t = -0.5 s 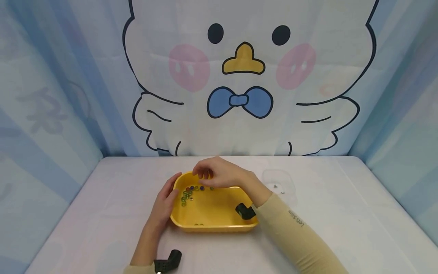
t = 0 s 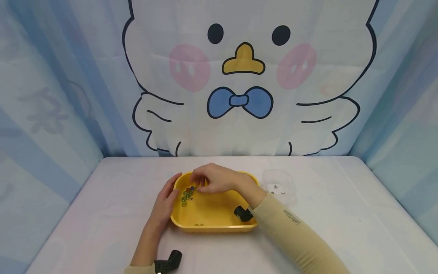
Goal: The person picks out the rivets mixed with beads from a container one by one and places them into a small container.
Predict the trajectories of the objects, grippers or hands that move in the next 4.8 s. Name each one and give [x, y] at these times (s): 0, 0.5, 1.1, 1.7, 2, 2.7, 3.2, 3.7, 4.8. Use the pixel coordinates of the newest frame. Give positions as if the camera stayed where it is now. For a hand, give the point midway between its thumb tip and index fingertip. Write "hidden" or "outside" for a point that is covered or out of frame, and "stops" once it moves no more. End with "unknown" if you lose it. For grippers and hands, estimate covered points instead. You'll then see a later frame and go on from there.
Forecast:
right hand: [196, 186] [195, 190] [194, 195] [195, 200] [197, 202] [197, 203] [199, 204] [200, 203] [201, 200]

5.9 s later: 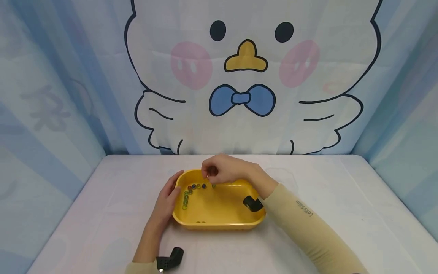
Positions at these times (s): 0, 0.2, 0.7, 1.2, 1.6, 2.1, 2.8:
small metal rivet: [207, 179] [211, 173] [224, 168] [243, 165] [255, 163] [266, 168] [273, 175]
right hand: [209, 179] [215, 173] [228, 168] [246, 166] [256, 164] [268, 169] [275, 176]

